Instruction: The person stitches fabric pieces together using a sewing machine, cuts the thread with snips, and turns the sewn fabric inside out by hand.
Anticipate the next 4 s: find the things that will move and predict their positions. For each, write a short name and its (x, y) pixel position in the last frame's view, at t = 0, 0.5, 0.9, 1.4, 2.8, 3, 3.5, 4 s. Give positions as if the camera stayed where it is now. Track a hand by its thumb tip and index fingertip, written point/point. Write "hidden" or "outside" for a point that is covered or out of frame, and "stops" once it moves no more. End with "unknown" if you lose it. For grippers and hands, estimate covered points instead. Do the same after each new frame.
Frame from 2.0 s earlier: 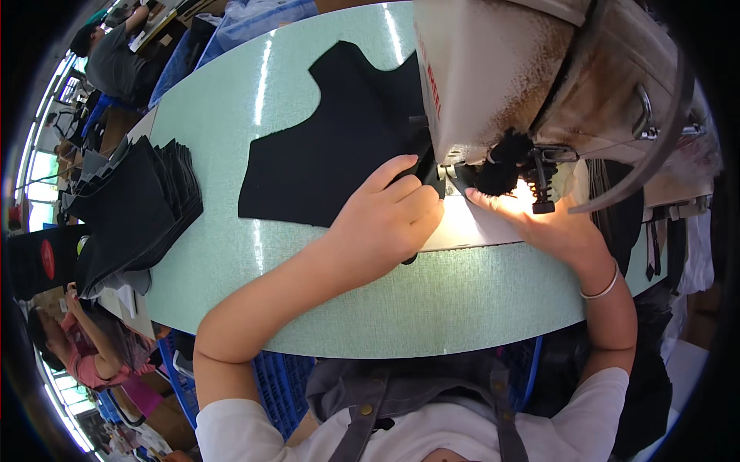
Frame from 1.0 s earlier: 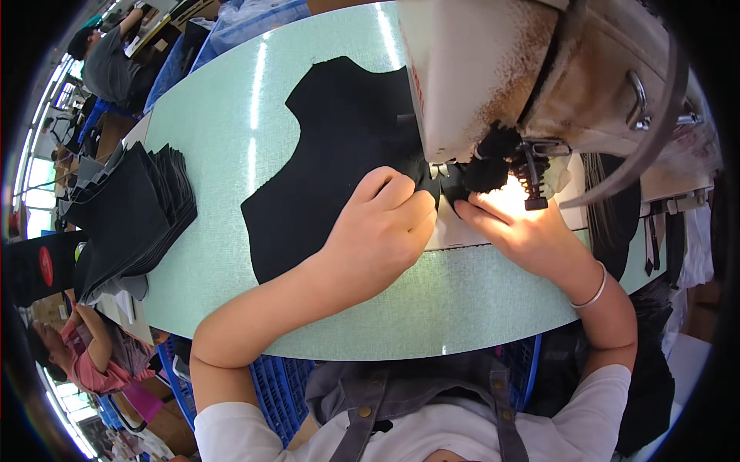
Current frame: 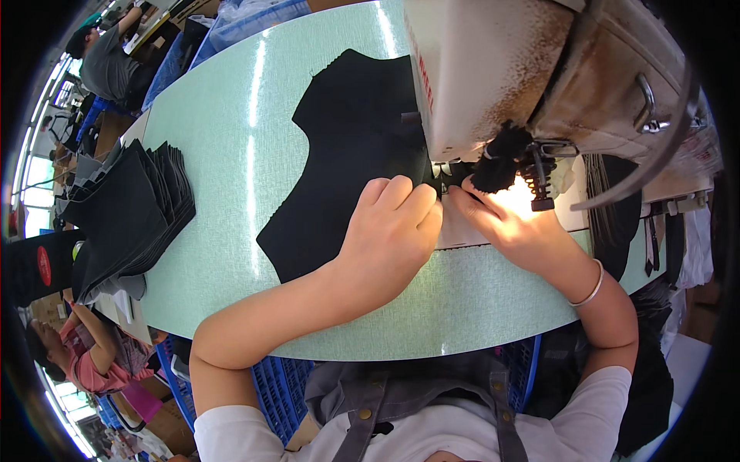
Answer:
black fabric shoe upper with grey lining: (353, 162) (358, 126) (291, 244) stops
grey sewn fabric bootie: hidden hidden hidden hidden (260, 162) (260, 162) (200, 198) (187, 292)
black thread snips: (651, 246) (651, 246) (652, 239) (645, 232) (373, 211) (354, 198) (497, 306) (646, 225)
left hand: (415, 234)/(422, 222) (405, 198)/(401, 192) (377, 47)/(378, 34) (448, 46)/(452, 30) (361, 150)/(351, 114) (363, 154)/(344, 104) (312, 162)/(269, 135) (178, 317)/(176, 291)
right hand: (487, 212)/(461, 194) (477, 246)/(474, 228) (657, 245)/(668, 236) (645, 245)/(654, 229) (406, 155)/(409, 204) (392, 136)/(403, 186) (495, 267)/(492, 256) (642, 234)/(651, 222)

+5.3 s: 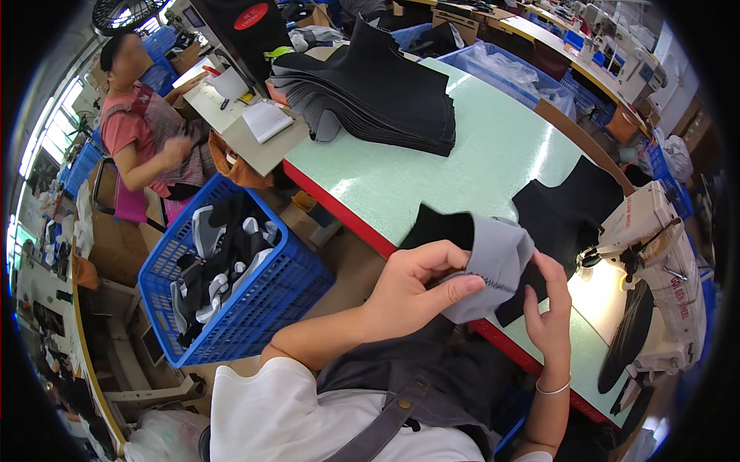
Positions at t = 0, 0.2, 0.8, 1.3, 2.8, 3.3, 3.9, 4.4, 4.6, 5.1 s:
grey sewn fabric bootie: (480, 260) (472, 255) (477, 275) (482, 274) (443, 287) (443, 294) (421, 290) (413, 325) (425, 337) (474, 336)
left hand: (476, 297)/(481, 271) (478, 298)/(475, 282) (494, 349)/(485, 330) (500, 354)/(494, 332) (436, 336)/(456, 295) (417, 303)/(454, 277) (439, 236)/(479, 230) (463, 323)/(494, 295) (474, 354)/(491, 332) (471, 350)/(485, 330)
right hand: (531, 291)/(535, 251) (523, 301)/(528, 264) (504, 326)/(521, 281) (516, 332)/(523, 322) (498, 342)/(509, 312) (464, 357)/(461, 357) (396, 378)/(392, 371) (545, 297)/(562, 264) (480, 341)/(503, 301) (534, 344)/(538, 347)

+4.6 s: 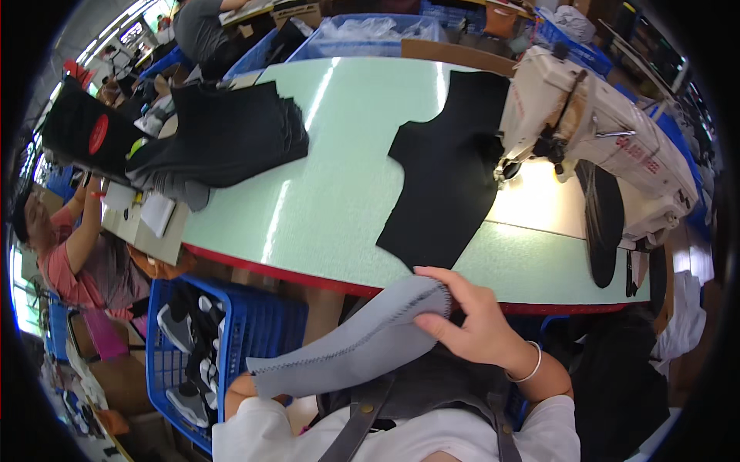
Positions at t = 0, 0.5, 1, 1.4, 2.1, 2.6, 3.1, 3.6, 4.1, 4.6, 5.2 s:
black fabric shoe upper with grey lining: (449, 176) (449, 176) (449, 176) (449, 176) (449, 176) (449, 176) (449, 176) (447, 175) (441, 158) (453, 153) (460, 154)
grey sewn fabric bootie: (364, 341) (420, 312) (354, 327) (328, 339) (323, 332) (385, 314) hidden hidden hidden hidden hidden
left hand: (428, 330)/(439, 297) (429, 323)/(438, 294) (315, 324)/(336, 288) (280, 321)/(305, 281) (292, 337)/(316, 296) (350, 392)/(387, 366) (391, 313)/(424, 284) (385, 290)/(435, 246) (430, 219)/(442, 213) (444, 213)/(471, 201) (463, 200)/(479, 192)
right hand: (415, 322)/(420, 270) (479, 296)/(488, 296) (471, 356)/(480, 343) (454, 333)/(456, 312) (463, 338)/(446, 322) (525, 322)/(520, 308) unknown

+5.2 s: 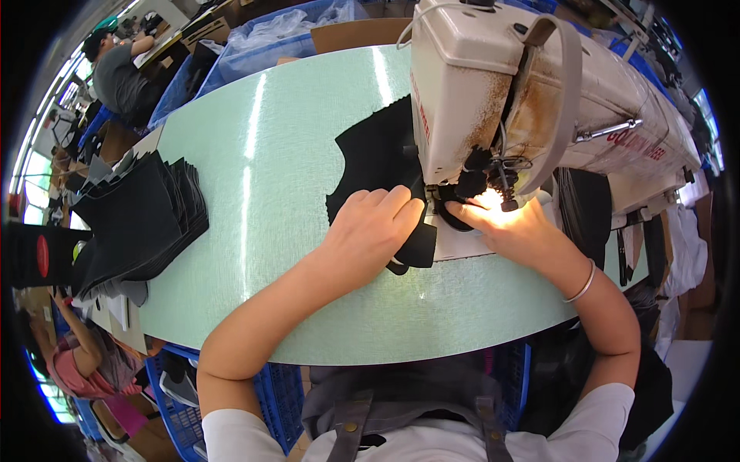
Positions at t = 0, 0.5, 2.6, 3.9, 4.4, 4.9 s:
black fabric shoe upper with grey lining: (382, 167) (381, 174) (386, 175) (388, 156) (387, 153) (391, 161)
left hand: (394, 230)/(412, 217) (400, 240)/(418, 222) (407, 250)/(428, 232) (408, 237)/(424, 226) (421, 240)/(427, 222) (421, 242)/(422, 231)
right hand: (475, 220)/(453, 207) (473, 235)/(456, 219) (459, 250)/(451, 225) (459, 245)/(451, 218) (493, 216)/(496, 199) (473, 225)/(471, 206)

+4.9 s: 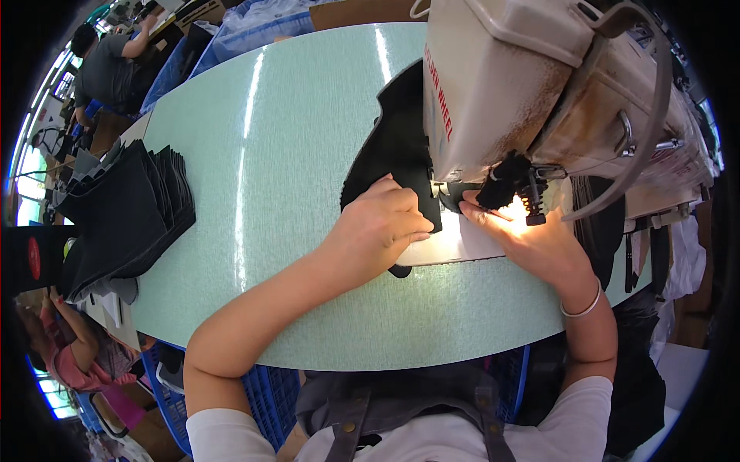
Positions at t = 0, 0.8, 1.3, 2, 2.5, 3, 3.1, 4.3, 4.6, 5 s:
black fabric shoe upper with grey lining: (393, 150) (390, 133) (392, 135) (391, 113) (388, 118) (392, 121) (393, 123) (395, 134) stops
left hand: (423, 240)/(425, 228) (420, 227)/(426, 216) (416, 222)/(425, 212) (382, 190)/(404, 173) (382, 236)/(390, 237) (392, 237)/(403, 231) (393, 238)/(402, 233) (401, 239)/(421, 216) (407, 251)/(428, 238) (408, 242)/(430, 225)
right hand: (481, 224)/(479, 204) (471, 244)/(465, 220) (460, 246)/(453, 223) (467, 231)/(454, 211) (486, 218)/(457, 203) (472, 232)/(455, 218) (468, 233)/(451, 215) (481, 230)/(469, 211) (489, 242)/(463, 228) (477, 240)/(459, 213)

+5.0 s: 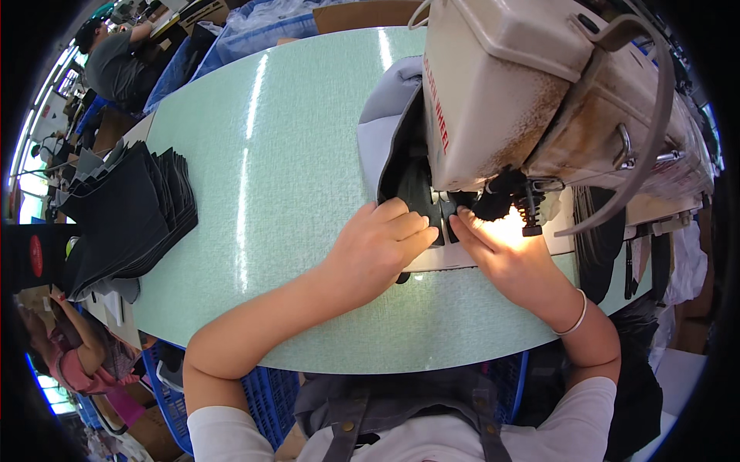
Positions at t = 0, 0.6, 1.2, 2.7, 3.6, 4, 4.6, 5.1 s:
black fabric shoe upper with grey lining: (397, 144) (397, 133) (395, 117) stops
black fabric shoe upper panel: hidden hidden hidden (37, 293) (293, 304) (311, 335) (346, 332) (357, 337)
black oval fabric sole piece: hidden hidden hidden (592, 217) (474, 248) (510, 214) (536, 230) (543, 231)
left hand: (407, 248)/(429, 231) (411, 237)/(424, 221) (412, 220)/(418, 199) unknown
right hand: (476, 246)/(458, 220) (486, 243)/(458, 211) (480, 224)/(455, 196) (610, 226)/(601, 215) (458, 279)/(431, 262) (492, 240)/(483, 222) (472, 251)/(457, 216) (473, 252)/(454, 216)

